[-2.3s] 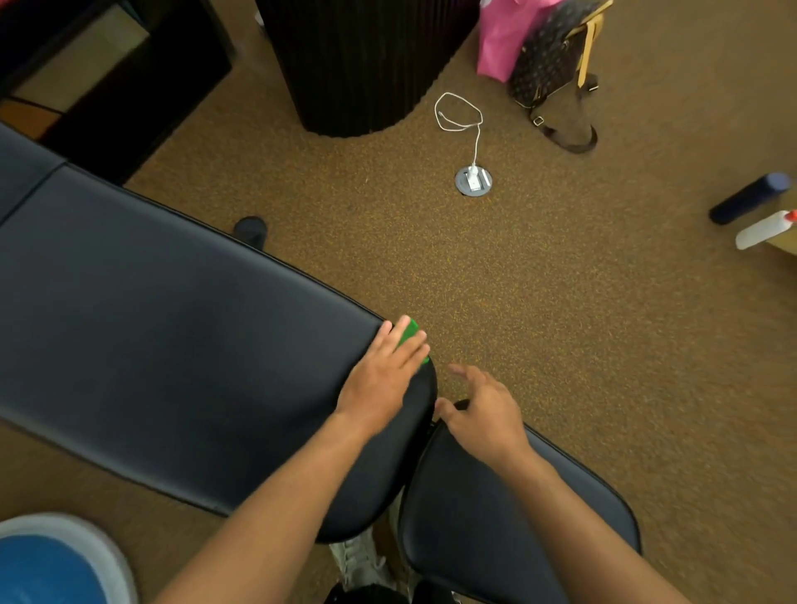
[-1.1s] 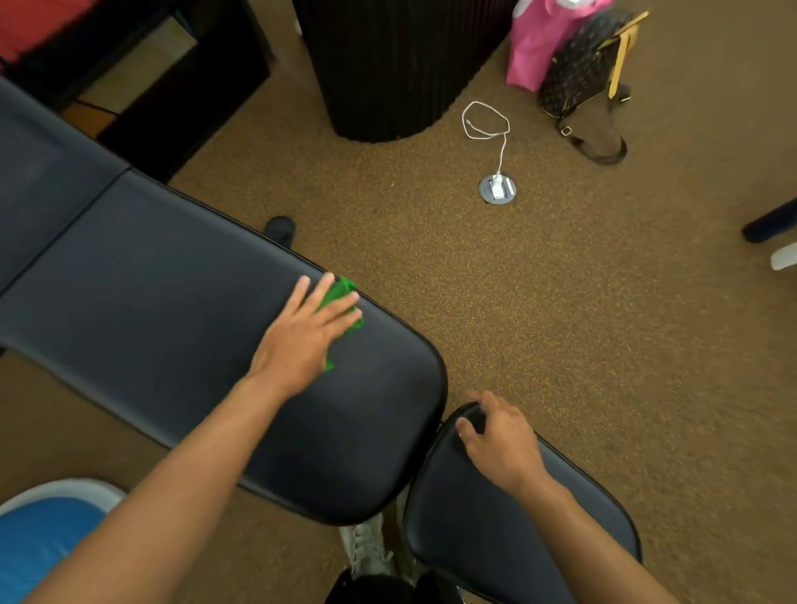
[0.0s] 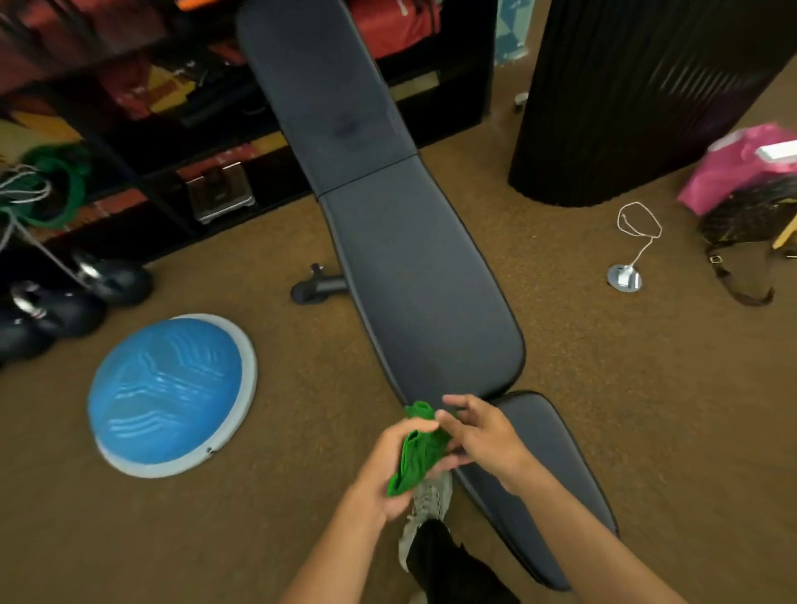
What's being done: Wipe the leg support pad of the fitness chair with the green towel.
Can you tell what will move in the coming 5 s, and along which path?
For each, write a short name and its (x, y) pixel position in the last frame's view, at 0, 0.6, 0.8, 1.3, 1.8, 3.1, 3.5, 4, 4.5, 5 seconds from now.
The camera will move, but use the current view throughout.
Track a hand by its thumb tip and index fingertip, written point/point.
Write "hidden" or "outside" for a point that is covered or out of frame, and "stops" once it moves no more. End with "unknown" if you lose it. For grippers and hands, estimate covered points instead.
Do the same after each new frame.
green towel: (418, 448) (544, 561) (630, 524) (712, 356) (556, 293) (412, 241) (410, 250) (407, 307) (378, 277) (404, 369)
left hand: (439, 428)/(458, 420) (577, 546)/(539, 502) (695, 513)/(605, 462) (693, 339)/(662, 340) (520, 289)/(539, 302) (406, 219)/(384, 230) (393, 236)/(371, 258) (390, 304)/(376, 331) (350, 248)/(332, 258) (378, 380)/(391, 371)
right hand: (439, 413)/(440, 404) (568, 515)/(576, 511) (645, 468)/(651, 468) (723, 305)/(735, 296) (534, 242)/(546, 232) (375, 219)/(358, 225) (376, 248)/(365, 257) (362, 254)/(338, 258) (340, 243)/(325, 250) (365, 285)/(349, 287)

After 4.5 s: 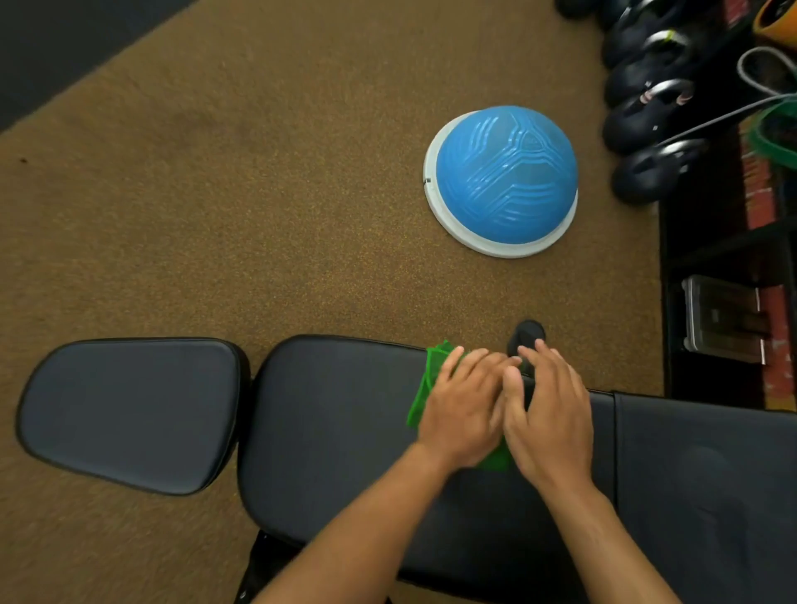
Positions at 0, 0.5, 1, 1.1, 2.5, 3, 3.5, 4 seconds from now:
green towel: (446, 399) (334, 359) (294, 391) (289, 406) (392, 450) (293, 474) (322, 409) (394, 387)
left hand: (509, 388)/(511, 357) (342, 322)/(344, 344) (278, 362)/(266, 351) (284, 387)/(264, 381) (425, 491)/(419, 443) (316, 476)/(289, 453) (345, 408)/(327, 379) (428, 376)/(402, 345)
right hand: (515, 372)/(523, 350) (444, 373)/(461, 356) (442, 368)/(460, 355) (441, 366)/(459, 355) (441, 365)/(459, 357) (439, 367)/(456, 362) (437, 367)/(456, 362) (555, 382)/(575, 359)

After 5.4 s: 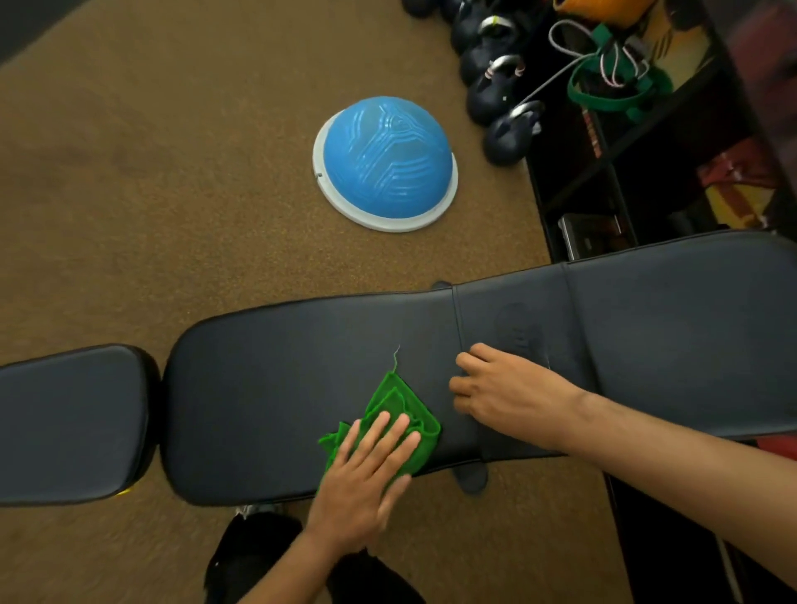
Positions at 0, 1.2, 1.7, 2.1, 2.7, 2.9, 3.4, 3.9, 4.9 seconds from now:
green towel: (394, 421) (426, 376) (431, 376) (429, 390) (428, 416) (424, 417) (455, 301) (471, 388) (540, 335)
left hand: (406, 475)/(412, 432) (464, 398)/(474, 372) (470, 393)/(476, 358) (460, 411)/(476, 389) (442, 459)/(471, 433) (443, 446)/(473, 421) (465, 298)/(470, 280) (452, 361)/(473, 369) (620, 402)/(584, 399)
right hand: (476, 410)/(472, 408) (493, 404)/(487, 413) (496, 405)/(493, 412) (495, 406)/(482, 409) (483, 402)/(477, 409) (496, 378)/(490, 376) (557, 354)/(591, 327) (583, 363)/(591, 350) (605, 444)/(630, 447)

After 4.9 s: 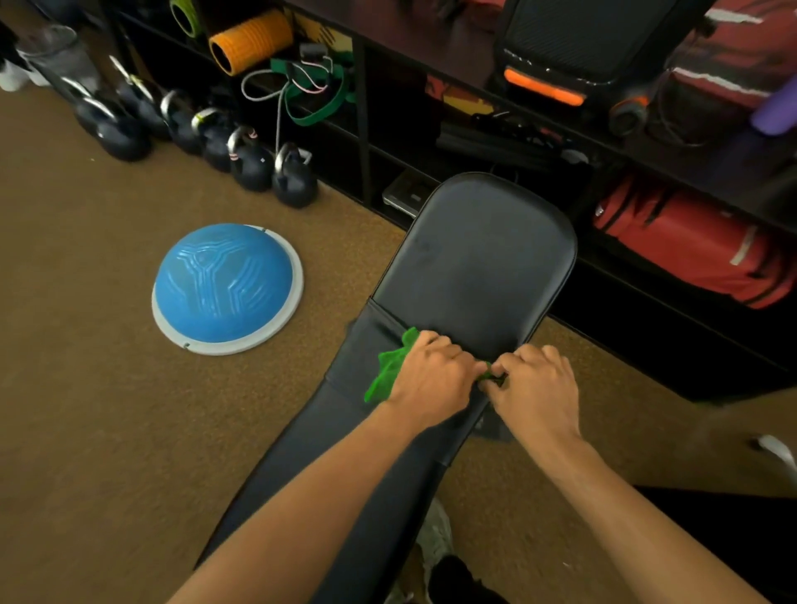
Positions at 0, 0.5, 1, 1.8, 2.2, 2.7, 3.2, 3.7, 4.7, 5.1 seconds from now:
green towel: (395, 366) (423, 394) (419, 367) (344, 289) (253, 464) (236, 447) (278, 446) (198, 582) (345, 326) (361, 319)
left hand: (472, 360)/(455, 376) (451, 365)/(411, 346) (486, 349)/(461, 382) (349, 250)/(344, 265) (229, 442)/(250, 438) (244, 440)/(249, 475) (266, 438)/(281, 455) (194, 569)/(211, 585) (328, 316)/(350, 322) (347, 305)/(347, 326)
right hand: (491, 390)/(503, 378) (504, 407)/(517, 390) (510, 406)/(518, 392) (474, 388)/(475, 366) (423, 414)/(423, 390) (360, 411)/(357, 385) (286, 431)/(297, 416) (253, 464)/(281, 444) (379, 328)/(373, 311) (419, 286)/(418, 267)

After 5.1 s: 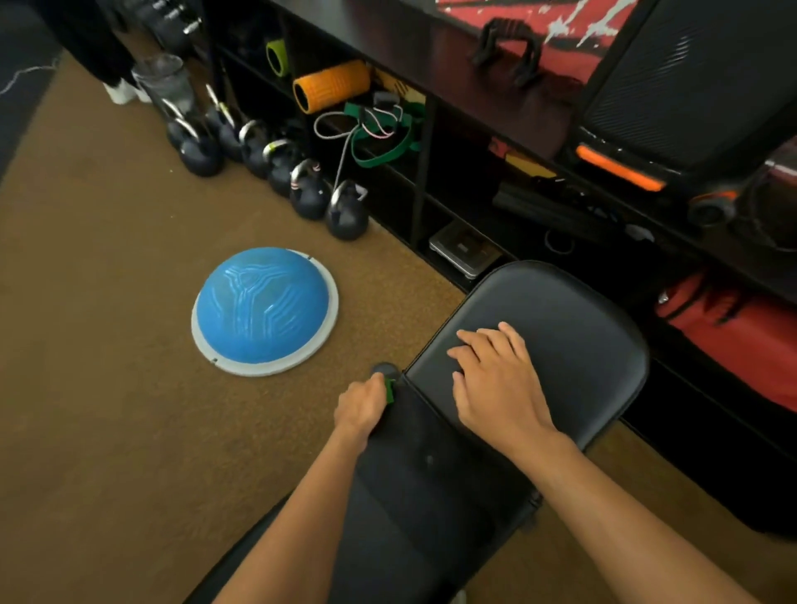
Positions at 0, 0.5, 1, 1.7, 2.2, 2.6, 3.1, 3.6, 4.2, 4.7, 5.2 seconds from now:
green towel: (389, 391) (532, 257) (614, 312) (476, 549) outside outside outside outside outside outside outside
left hand: (376, 375)/(373, 394) (529, 238)/(514, 255) (632, 303)/(600, 306) outside/(459, 589) outside/(473, 588) outside outside outside outside outside outside
right hand: (458, 377)/(459, 354) (585, 341)/(582, 325) (717, 389)/(708, 380) (583, 577)/(575, 577) outside outside outside outside outside outside outside

